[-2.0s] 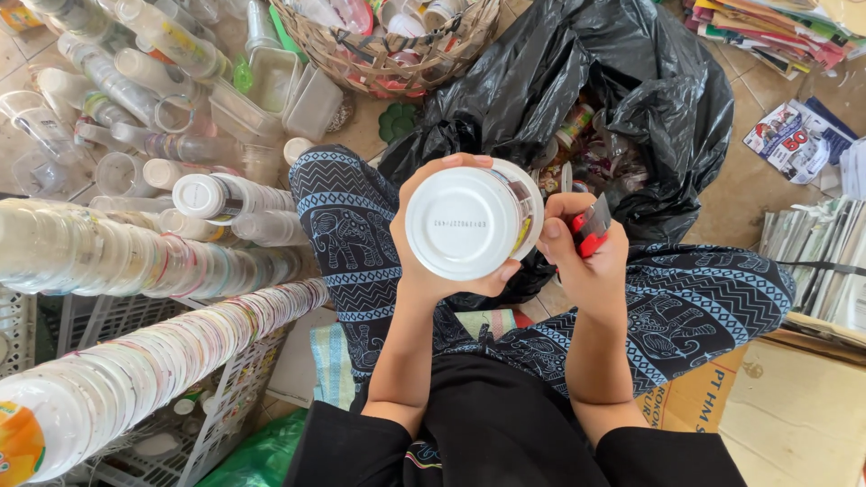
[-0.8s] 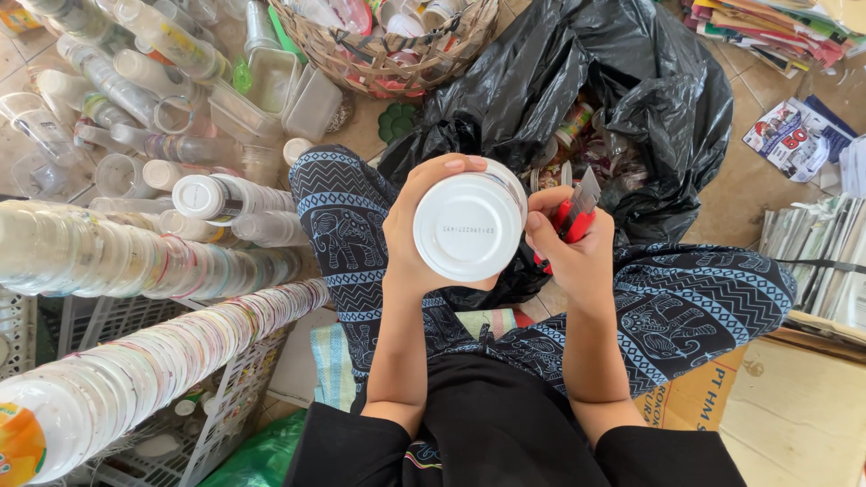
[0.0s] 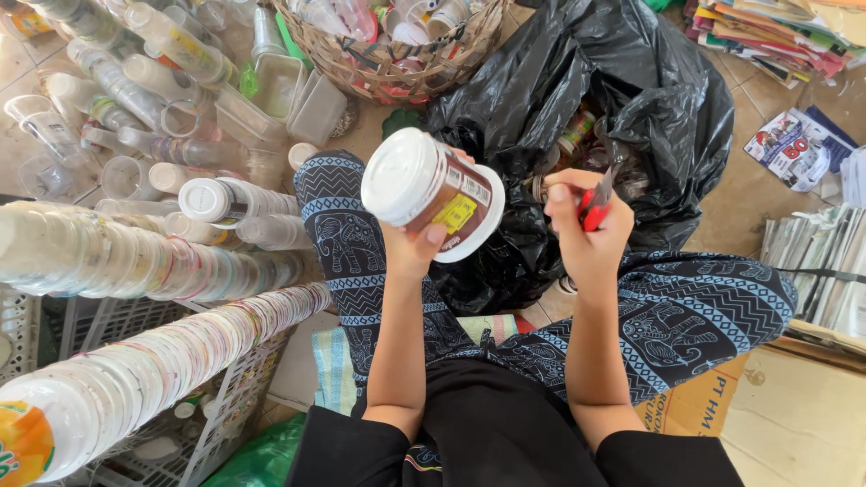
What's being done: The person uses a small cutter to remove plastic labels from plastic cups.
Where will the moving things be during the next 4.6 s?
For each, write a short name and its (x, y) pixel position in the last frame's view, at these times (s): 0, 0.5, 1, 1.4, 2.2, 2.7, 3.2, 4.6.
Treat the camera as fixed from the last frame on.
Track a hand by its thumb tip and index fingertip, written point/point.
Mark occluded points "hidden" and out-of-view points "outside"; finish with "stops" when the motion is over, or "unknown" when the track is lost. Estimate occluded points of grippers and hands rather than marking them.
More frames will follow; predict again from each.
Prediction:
white plastic cup with brown label: (433, 193) (469, 178) (468, 181) (424, 161) (500, 192) (521, 221) (508, 212) (520, 191)
red box cutter: (595, 204) (573, 226) (568, 220) (555, 193) (577, 200) (607, 214) (595, 216) (633, 182)
left hand: (457, 226)/(427, 147) (454, 175)/(436, 131) (497, 194)/(414, 132) (382, 155)/(405, 141) (462, 165)/(467, 128) (508, 274)/(518, 168) (539, 268)/(490, 156) (388, 223)/(446, 113)
right hand: (556, 186)/(552, 185) (526, 192)/(532, 188) (530, 189)/(535, 196) (508, 189)/(516, 191) (547, 200)/(545, 162) (560, 194)/(569, 190) (568, 200)/(571, 201) (590, 161)/(589, 157)

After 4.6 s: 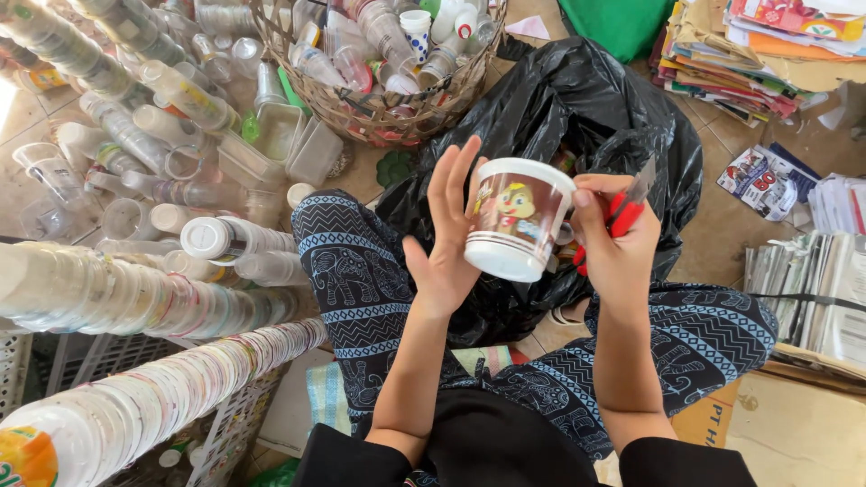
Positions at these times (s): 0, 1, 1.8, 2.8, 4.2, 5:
white plastic cup with brown label: (518, 219) (449, 209) (458, 227) (454, 231) (455, 229) (461, 235)
red box cutter: (621, 212) (548, 257) (555, 248) (558, 246) (549, 245) (568, 252)
left hand: (396, 247)/(450, 148) (485, 206)/(373, 168) (491, 229)/(385, 199) (501, 223)/(382, 207) (495, 228)/(379, 209) (503, 242)/(390, 205)
right hand: (582, 193)/(580, 190) (526, 273)/(537, 241) (542, 268)/(543, 232) (547, 261)/(546, 234) (535, 263)/(537, 234) (555, 267)/(552, 247)

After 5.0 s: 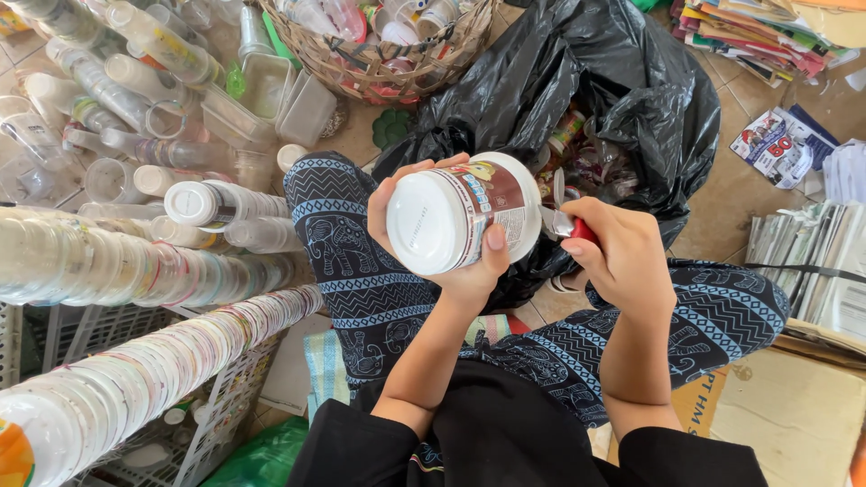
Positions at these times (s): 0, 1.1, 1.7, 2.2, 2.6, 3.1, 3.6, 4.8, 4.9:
white plastic cup with brown label: (463, 214) (448, 201) (431, 211) (441, 222) (450, 220) (449, 219) (441, 216) (457, 222) (460, 224)
red box cutter: (578, 229) (545, 214) (546, 227) (555, 229) (557, 225) (547, 218) (550, 221) (560, 222) (560, 220)
left hand: (510, 222)/(382, 180) (497, 203)/(377, 172) (478, 212)/(357, 183) (503, 228)/(378, 203) (513, 224)/(388, 204) (503, 218)/(377, 197) (489, 219)/(365, 190) (503, 239)/(386, 184) (504, 239)/(388, 183)
right hand: (564, 246)/(560, 222) (524, 222)/(530, 202) (523, 237)/(535, 214) (534, 236)/(544, 212) (533, 232)/(547, 206) (520, 222)/(533, 195) (529, 227)/(530, 204) (546, 237)/(533, 209) (547, 235)/(533, 208)

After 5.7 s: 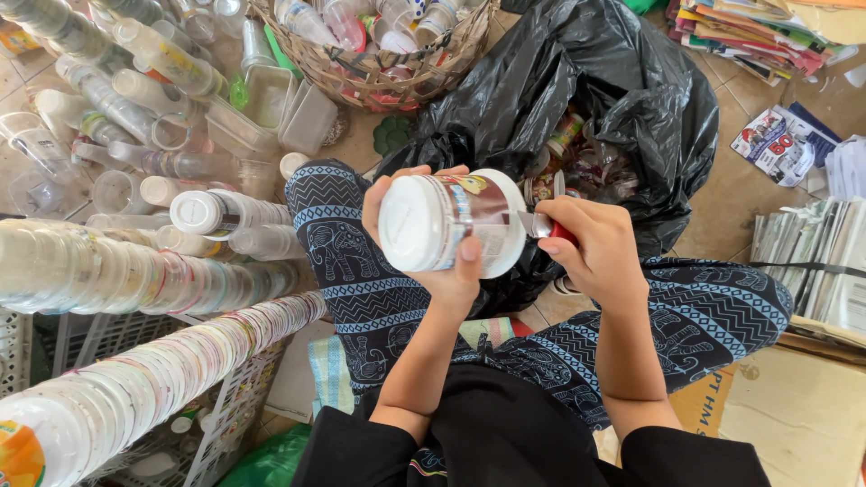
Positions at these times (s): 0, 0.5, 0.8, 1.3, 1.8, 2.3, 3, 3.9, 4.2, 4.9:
white plastic cup with brown label: (452, 223) (454, 228) (445, 229) (446, 232) (451, 236) (438, 227) (442, 234) (449, 241) (452, 238) (439, 221)
red box cutter: (555, 230) (552, 227) (545, 230) (540, 225) (541, 224) (536, 220) (531, 225) (567, 222) (569, 217) (549, 220)
left hand: (484, 242)/(383, 182) (485, 250)/(387, 182) (472, 249)/(379, 183) (481, 252)/(381, 185) (495, 259)/(392, 193) (479, 246)/(374, 182) (483, 256)/(388, 181) (487, 266)/(403, 186) (487, 264)/(406, 185) (489, 229)/(380, 192)
right hand: (543, 243)/(530, 213) (545, 245)/(526, 214) (543, 244)/(522, 219) (538, 240)/(521, 222) (541, 235)/(524, 225) (533, 228)/(523, 224) (530, 227)/(519, 234) (533, 226)/(523, 210) (531, 212)/(527, 213) (513, 215)/(506, 213)

